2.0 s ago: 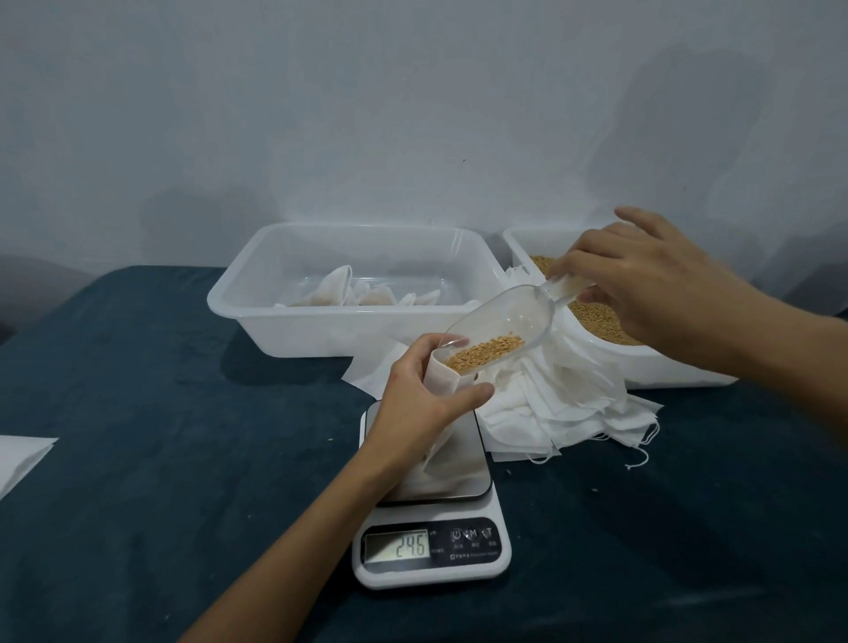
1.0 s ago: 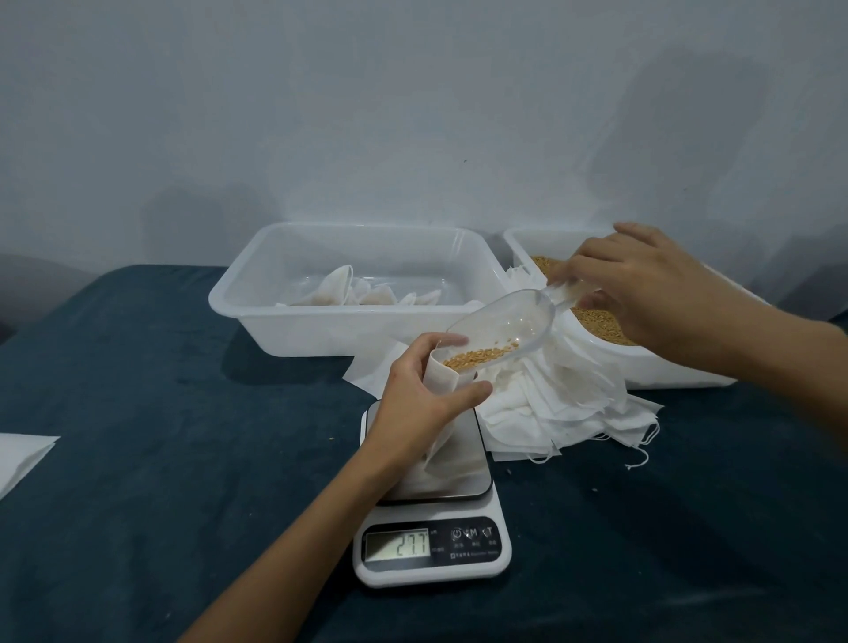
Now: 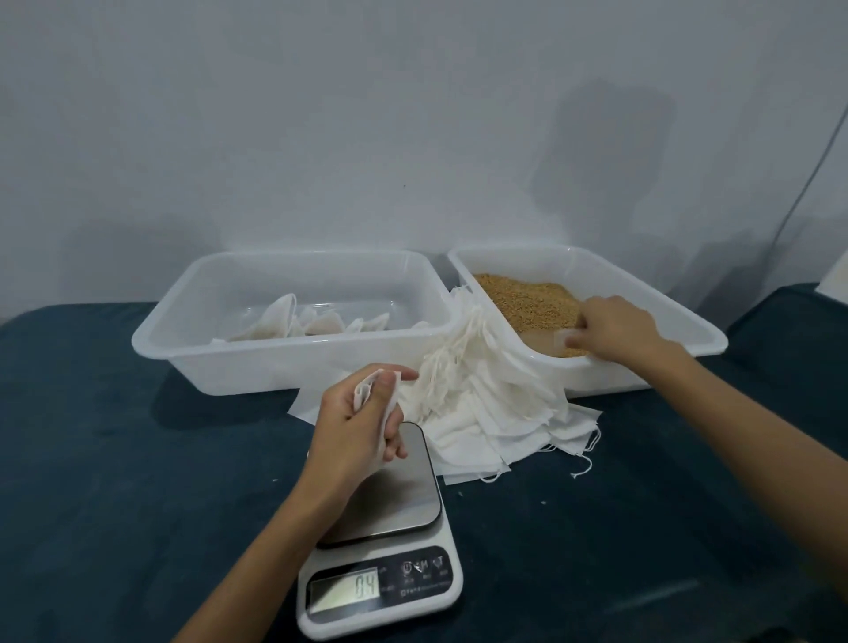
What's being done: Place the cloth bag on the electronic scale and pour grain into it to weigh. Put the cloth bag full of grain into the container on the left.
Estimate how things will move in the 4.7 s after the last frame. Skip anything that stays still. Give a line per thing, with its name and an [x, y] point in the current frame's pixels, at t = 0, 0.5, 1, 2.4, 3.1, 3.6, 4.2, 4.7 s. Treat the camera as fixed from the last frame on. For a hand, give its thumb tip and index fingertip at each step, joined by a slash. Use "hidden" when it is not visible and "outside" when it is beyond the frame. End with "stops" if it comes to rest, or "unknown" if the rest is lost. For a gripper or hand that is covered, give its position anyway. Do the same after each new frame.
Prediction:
white drawstring cloth bag: [380, 408] [387, 422] [402, 404] [299, 303] hidden hidden hidden hidden
white drawstring cloth bag: [309, 403] [309, 403] [309, 403] [309, 403] [365, 378] [397, 371] [405, 367] [404, 369]
left hand: [390, 369]/[418, 379] [427, 389]/[401, 339] [430, 410]/[401, 343] [299, 278]/[301, 288] [377, 368]/[369, 390] [396, 360]/[377, 380] [408, 366]/[405, 374] [398, 358]/[405, 377]
right hand: [573, 339]/[594, 343] [409, 357]/[394, 378] [420, 358]/[410, 379] [470, 325]/[437, 346] [442, 338]/[420, 354] [417, 369]/[425, 355] [402, 370]/[412, 365] [422, 364]/[410, 369]

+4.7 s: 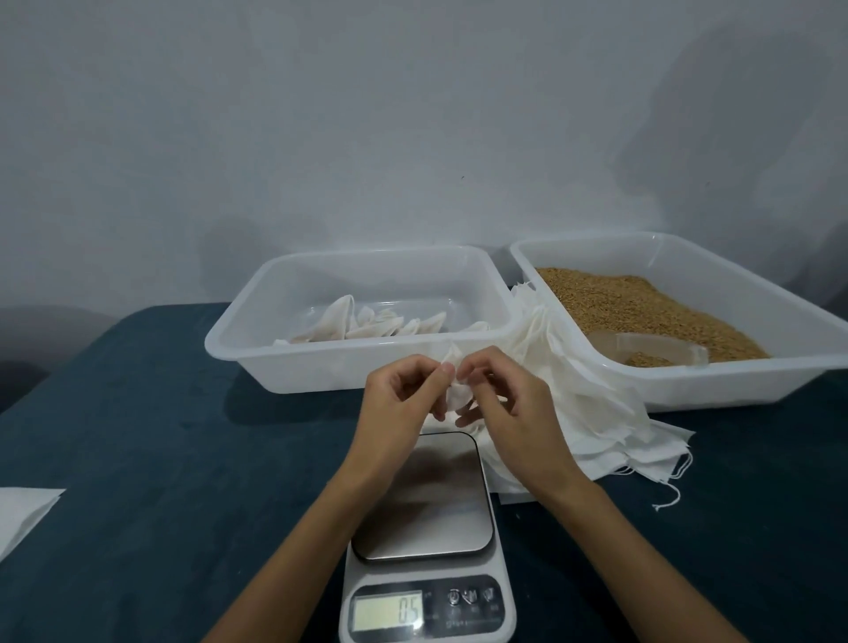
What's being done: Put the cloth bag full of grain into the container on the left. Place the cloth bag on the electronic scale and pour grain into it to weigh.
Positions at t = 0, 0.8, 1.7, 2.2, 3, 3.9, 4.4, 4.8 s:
white drawstring cloth bag: [454, 378] [462, 363] [442, 378] [452, 370] [444, 382] [465, 391] [467, 431] [470, 435]
left hand: [448, 365]/[455, 386] [448, 357]/[446, 351] [417, 352]/[431, 369] [402, 358]/[416, 379] [409, 362]/[416, 367] [477, 395]/[453, 337] [519, 435]/[512, 386] [515, 439]/[512, 402]
right hand: [474, 373]/[461, 378] [501, 338]/[477, 344] [465, 365]/[472, 384] [483, 350]/[471, 373] [475, 362]/[501, 406] [499, 317]/[475, 361] [435, 337]/[460, 411] [434, 348]/[462, 403]

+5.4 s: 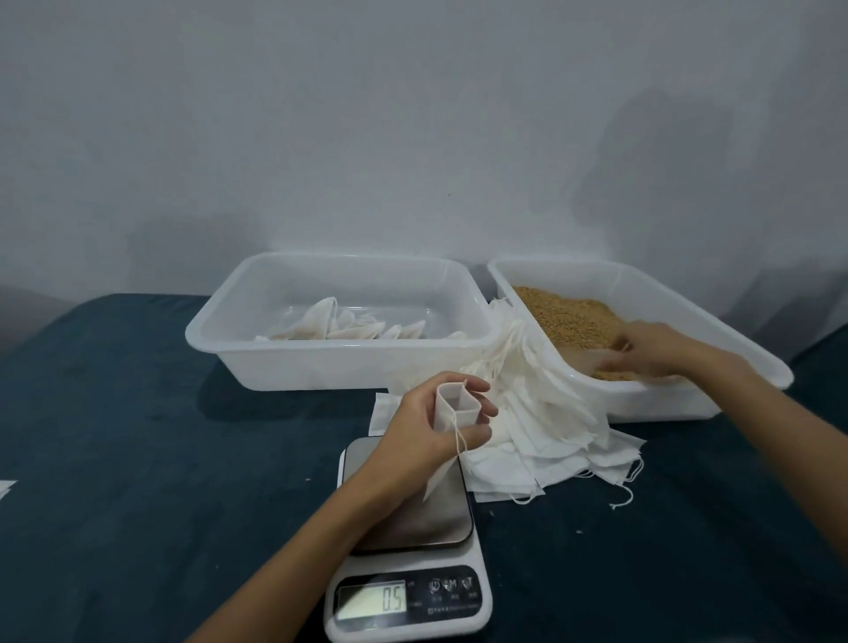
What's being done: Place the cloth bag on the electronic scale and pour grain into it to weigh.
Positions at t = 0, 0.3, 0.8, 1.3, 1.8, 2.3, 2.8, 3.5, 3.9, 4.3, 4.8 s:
clear plastic scoop: [590, 361] [597, 351] [606, 365] [593, 337] [519, 333] [484, 359] [489, 366] [482, 365] [480, 363] [473, 357] [455, 353]
white drawstring cloth bag: [452, 424] [439, 415] [436, 414] [434, 412] [436, 416] [421, 431] [421, 431] [423, 433] [423, 432] [421, 432] [413, 433]
left hand: [485, 431]/[486, 393] [475, 415]/[468, 381] [470, 420]/[465, 382] [468, 418]/[464, 382] [471, 419]/[465, 383] [462, 439]/[454, 413] [459, 439]/[450, 393] [463, 441]/[452, 391] [462, 439]/[453, 390] [459, 435]/[450, 391] [453, 424]/[438, 380]
right hand: [593, 365]/[627, 365] [660, 348]/[649, 343] [653, 365]/[638, 354] [647, 365]/[637, 348] [576, 347]/[555, 326] [560, 352]/[529, 332] [566, 345]/[528, 327] [566, 333]/[526, 315] [563, 328]/[523, 310] [558, 313]/[515, 298] [558, 286]/[493, 293]

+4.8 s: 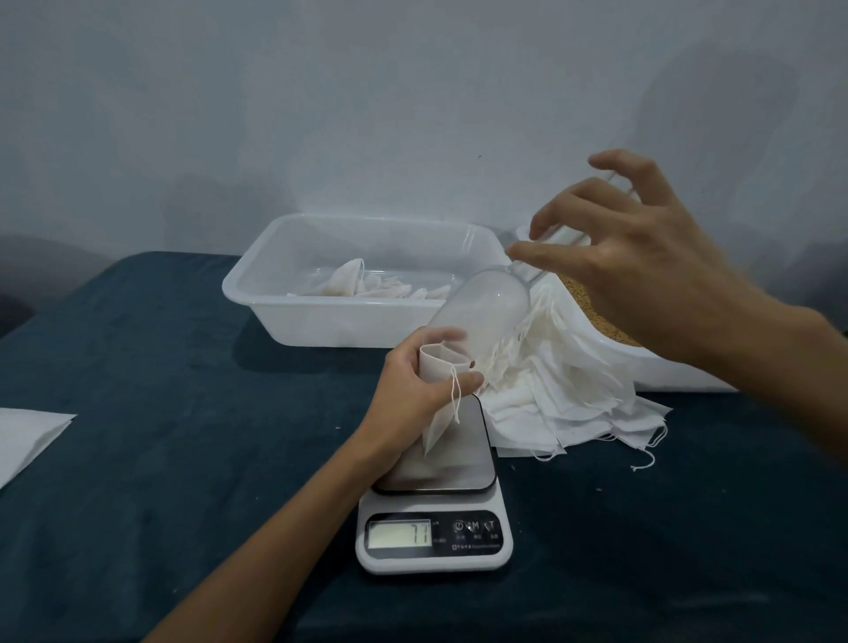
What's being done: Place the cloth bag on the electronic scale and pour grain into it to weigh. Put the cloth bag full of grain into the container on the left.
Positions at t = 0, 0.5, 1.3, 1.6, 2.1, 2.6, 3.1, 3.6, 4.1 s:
clear plastic scoop: [486, 309] [493, 304] [613, 318] [614, 331] [639, 330] stops
white drawstring cloth bag: [441, 387] [439, 387] [430, 372] [427, 365] [414, 354] [438, 359] [430, 330] [322, 272] [332, 277]
left hand: [480, 380]/[467, 338] [480, 379]/[460, 332] [446, 339]/[468, 360] [440, 338]/[459, 360] [413, 364]/[416, 301] [457, 363]/[446, 339] [438, 321]/[437, 347] [321, 265]/[316, 277] [428, 344]/[417, 348]
right hand: [596, 243]/[529, 248] [601, 245]/[546, 238] [646, 322]/[663, 324] [626, 326]/[650, 325] [414, 365]/[423, 348] [474, 322]/[478, 334] [518, 298]/[500, 306] [540, 289]/[509, 301] [540, 287]/[513, 301]

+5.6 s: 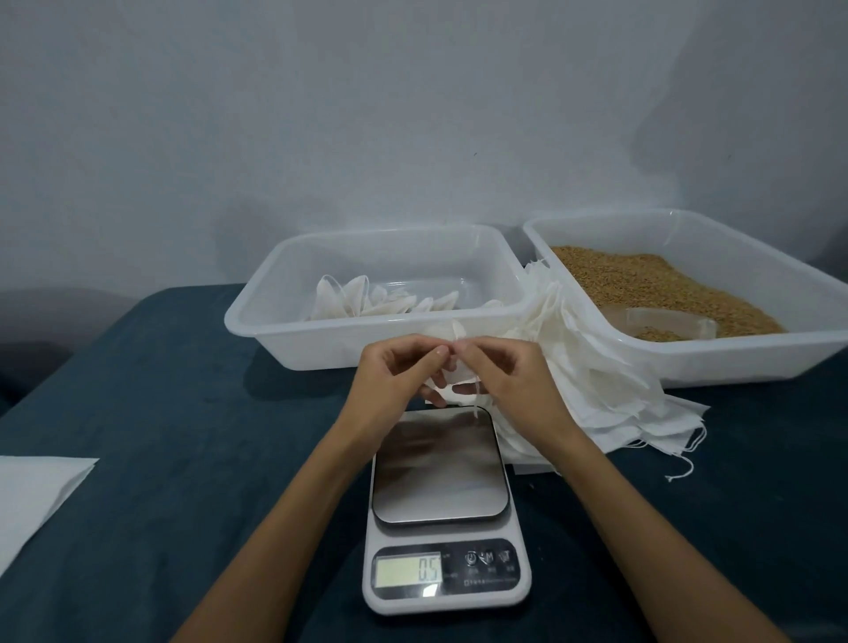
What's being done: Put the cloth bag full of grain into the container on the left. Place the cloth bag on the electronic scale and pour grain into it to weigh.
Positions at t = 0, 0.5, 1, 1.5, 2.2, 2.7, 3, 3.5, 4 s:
clear plastic scoop: [659, 323] [659, 323] [659, 323] [659, 323] [659, 323] [659, 323] [659, 323] [647, 322] [638, 321]
white drawstring cloth bag: [456, 355] [442, 346] [447, 345] [435, 353] [437, 356] [458, 373] [468, 390] [472, 403] [470, 390]
left hand: [440, 352]/[454, 354] [430, 345]/[431, 341] [420, 332]/[424, 352] [399, 325]/[411, 349] [406, 328]/[424, 357] [424, 332]/[420, 327] [490, 422]/[500, 349] [518, 422]/[508, 387] [513, 424]/[498, 373]
right hand: [460, 346]/[445, 348] [471, 347]/[473, 334] [479, 331]/[480, 336] [461, 341]/[468, 368] [472, 324]/[434, 342] [509, 300]/[464, 343] [458, 306]/[461, 379] [423, 312]/[456, 377] [631, 328]/[663, 317]

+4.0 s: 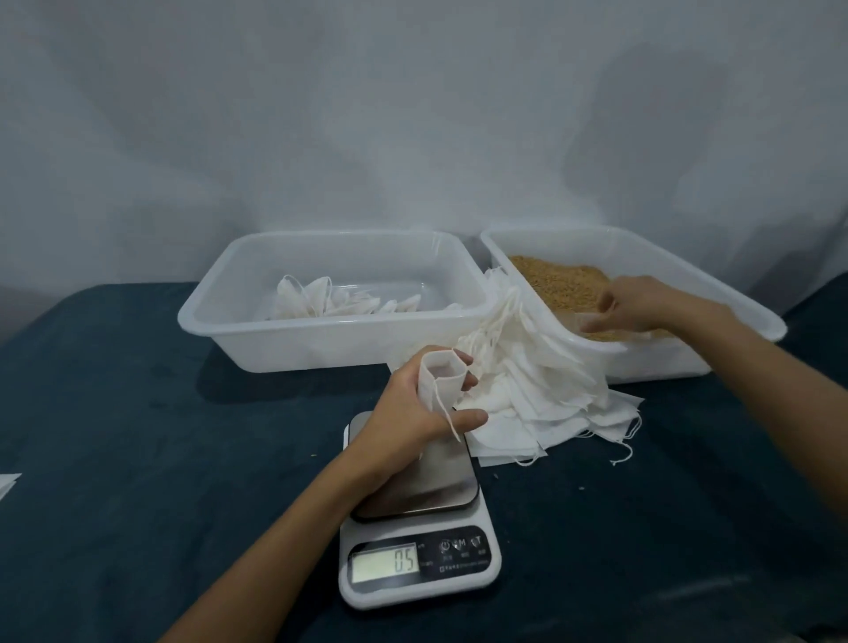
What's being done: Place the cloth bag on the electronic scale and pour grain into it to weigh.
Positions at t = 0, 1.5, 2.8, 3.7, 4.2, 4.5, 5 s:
clear plastic scoop: [586, 323] [597, 325] [495, 332] [468, 323] stops
white drawstring cloth bag: [441, 387] [434, 390] [417, 395] [421, 403] stops
left hand: [483, 417]/[468, 370] [476, 409]/[467, 373] [462, 408]/[447, 376] [465, 403]/[450, 356] [459, 403]/[443, 369] [459, 403]/[443, 375] [461, 401]/[451, 364]
right hand: [579, 330]/[605, 321] [654, 333]/[643, 319] [565, 312]/[539, 291] [551, 283]/[522, 264] [547, 274]/[521, 258] [549, 269]/[522, 252] [547, 264]/[518, 251]

